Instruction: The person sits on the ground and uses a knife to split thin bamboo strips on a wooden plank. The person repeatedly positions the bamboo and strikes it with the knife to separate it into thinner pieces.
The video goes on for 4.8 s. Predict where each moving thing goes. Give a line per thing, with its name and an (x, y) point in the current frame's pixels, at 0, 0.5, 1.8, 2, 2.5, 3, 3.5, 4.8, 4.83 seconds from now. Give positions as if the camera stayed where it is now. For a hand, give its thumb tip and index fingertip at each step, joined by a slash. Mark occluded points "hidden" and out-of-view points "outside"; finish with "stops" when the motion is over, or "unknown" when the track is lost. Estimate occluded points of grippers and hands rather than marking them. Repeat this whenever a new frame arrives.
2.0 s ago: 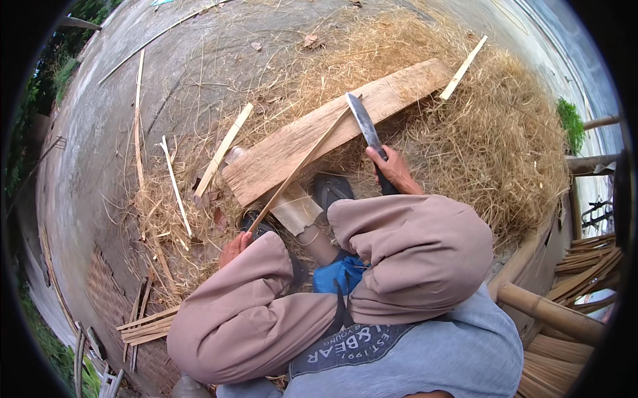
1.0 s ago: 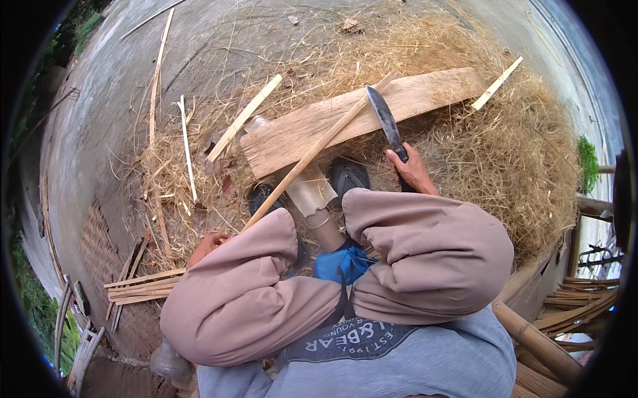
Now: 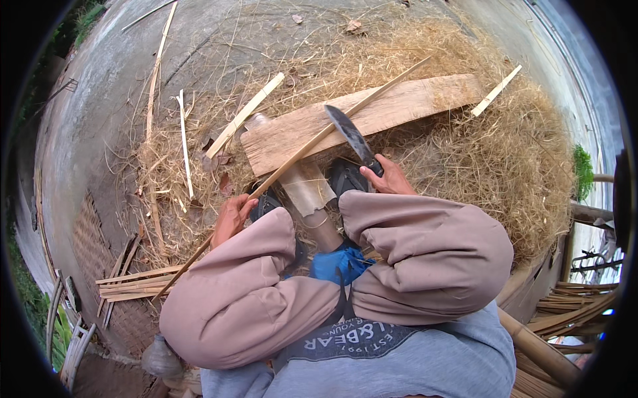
large knife with black handle: (357, 142) (385, 134) (391, 116) (390, 123) (352, 157) (328, 181) (411, 120) stops
long bamboo strip: (289, 164) (295, 162) (303, 160) (304, 161) (310, 157) (308, 166) (291, 179) (286, 194) (286, 193)
left hand: (256, 201)/(247, 210) (234, 227)/(226, 224) (260, 204)/(253, 216) (265, 203)/(255, 218) (266, 205)/(256, 219) (255, 207)/(248, 222) (239, 220)/(235, 236) (252, 224)/(250, 237) (252, 224)/(250, 237)
right hand: (364, 167)/(372, 164) (382, 151)/(388, 159) (397, 137)/(409, 131) (385, 144)/(397, 145) (373, 178)/(382, 170) (361, 190)/(371, 186) (409, 140)/(413, 149) (413, 137)/(420, 146) (410, 139)/(418, 148)

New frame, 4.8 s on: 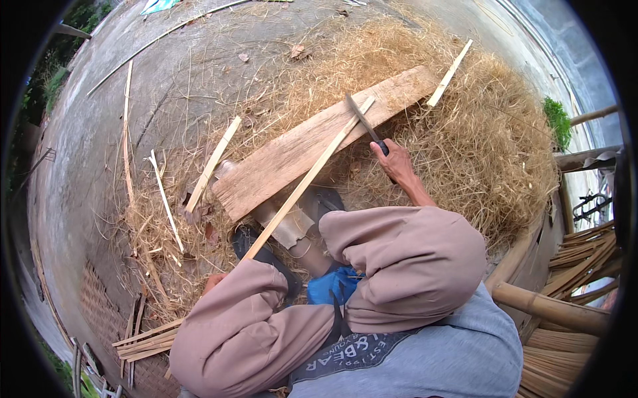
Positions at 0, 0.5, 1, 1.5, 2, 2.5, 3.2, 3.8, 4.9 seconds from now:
large knife with black handle: (368, 126) (352, 148) (386, 141) (360, 158) (363, 152) (330, 186) (327, 183) (382, 144) (347, 143)
long bamboo strip: (268, 231) (269, 234) (265, 232) (264, 233) (262, 233) (264, 232) (251, 238) (177, 320) (175, 292)
left hand: (243, 267)/(244, 279) (243, 266)/(244, 278) (249, 249)/(248, 260) (250, 248)/(249, 258) (250, 248)/(248, 258) (247, 253)/(245, 261) (237, 259)/(236, 266) (159, 326)/(161, 328) (177, 268)/(184, 266)
right hand: (372, 150)/(383, 155) (370, 162)/(383, 165) (393, 144)/(389, 158) (370, 181)/(380, 179) (371, 177)/(380, 175) (353, 203)/(360, 192) (347, 201)/(358, 196) (383, 176)/(392, 177) (350, 172)/(361, 172)

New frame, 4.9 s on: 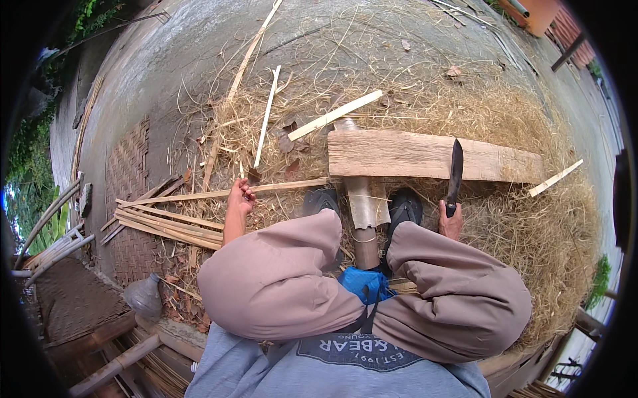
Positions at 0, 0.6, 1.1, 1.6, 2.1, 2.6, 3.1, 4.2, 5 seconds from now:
large knife with black handle: (455, 177) (443, 166) (455, 173) (412, 186) (412, 188) (438, 189) (429, 195) (466, 180) (391, 202)
short wide bamboo strip: (335, 114) (335, 114) (335, 114) (335, 114) (335, 114) (335, 114) (337, 113) (396, 179) (398, 180)
left hand: (237, 175)/(245, 178) (224, 24)/(225, 27) (261, 46)/(264, 49) (340, 180)/(338, 175) (303, 180)/(298, 174) (276, 171)/(274, 174) (308, 130)/(305, 127) (360, 197)/(350, 210) (359, 191)/(348, 213)
right hand: (442, 202)/(448, 208) (430, 188)/(434, 199) (437, 199)/(442, 206) (423, 208)/(431, 211) (413, 217)/(423, 218) (424, 221)/(437, 216) (417, 225)/(428, 225) (453, 207)/(459, 212) (411, 228)/(420, 224)

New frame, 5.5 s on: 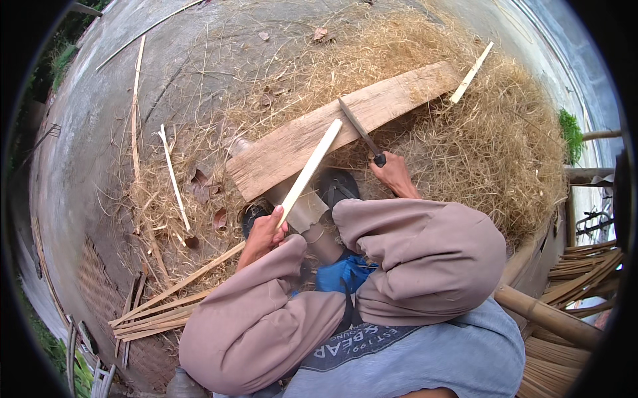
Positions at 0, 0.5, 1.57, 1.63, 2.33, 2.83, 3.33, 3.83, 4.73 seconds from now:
large knife with black handle: (362, 132) (352, 133) (323, 154) (321, 158) (329, 170) (354, 142) (317, 195) (335, 155) (310, 196)
left hand: (279, 205)/(284, 229) (280, 210)/(279, 202) (281, 207)/(281, 223) (281, 208)/(280, 224) (284, 213)/(285, 233) (285, 215)/(286, 234) (283, 217)/(285, 236) (279, 212)/(277, 228) (275, 209)/(273, 220)
right hand: (370, 167)/(376, 166) (352, 168)/(361, 172) (353, 178)/(362, 171) (349, 186)/(358, 179) (358, 192)/(365, 181) (368, 179)/(375, 171) (357, 192)/(366, 189) (354, 190)/(360, 180) (348, 203)/(355, 192)

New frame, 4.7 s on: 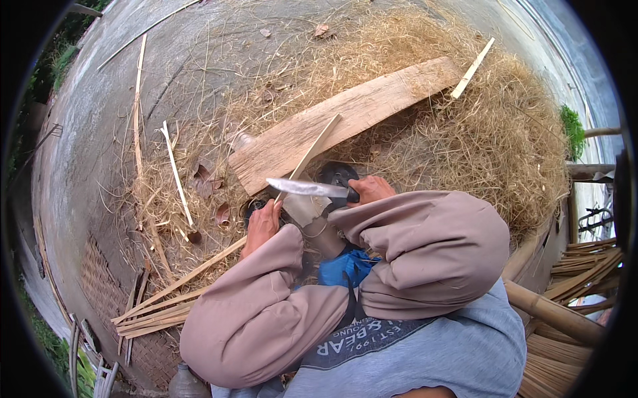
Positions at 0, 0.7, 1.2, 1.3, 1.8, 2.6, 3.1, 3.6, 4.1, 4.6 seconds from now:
large knife with black handle: (314, 189) (318, 178) (352, 138) (346, 139) (316, 160) (378, 118) (336, 137) (374, 113) (311, 138) (324, 129)
short wide bamboo strip: (303, 164) (302, 164) (306, 164) (303, 164) (300, 165) (309, 158) (303, 164) (306, 164) (286, 174) (299, 138)
left hand: (280, 202)/(277, 212) (280, 203)/(276, 211) (288, 203)/(283, 192) (286, 202)/(280, 188) (283, 198)/(280, 190) (286, 195)/(284, 184) (277, 198)/(279, 196) (281, 200)/(280, 191) (262, 187)/(250, 164) (299, 160)/(311, 163)
right hand: (351, 196)/(359, 186) (355, 182)/(364, 176) (367, 169)/(377, 164) (362, 173)/(371, 168) (352, 175)/(360, 168) (384, 152)/(393, 152) (350, 169)/(362, 167) (378, 145)/(389, 148) (331, 163)/(341, 155) (318, 160)/(321, 166)

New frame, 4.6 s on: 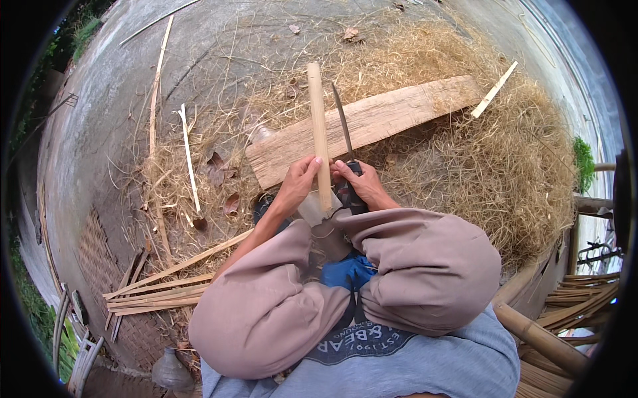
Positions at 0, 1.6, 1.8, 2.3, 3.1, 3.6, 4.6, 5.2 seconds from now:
large knife with black handle: (346, 132) (372, 131) (395, 131) (328, 172) (382, 131) (335, 178) (362, 143) (328, 172)
short wide bamboo strip: (320, 137) (326, 168) (324, 164) (325, 160) (324, 168) (324, 167) (324, 167) (333, 169)
left hand: (318, 159)/(329, 164) (302, 194)/(298, 213) (302, 190)/(299, 201) (307, 190)/(304, 180) (308, 200)/(304, 202) (307, 197)/(299, 208) (303, 196)/(293, 202) (309, 202)/(304, 185)
right hand: (337, 162)/(338, 168) (381, 162)/(390, 161) (392, 153)/(400, 160) (359, 188)/(366, 178) (390, 160)/(399, 162) (365, 194)/(374, 186) (380, 168)/(389, 165) (352, 198)/(360, 189)

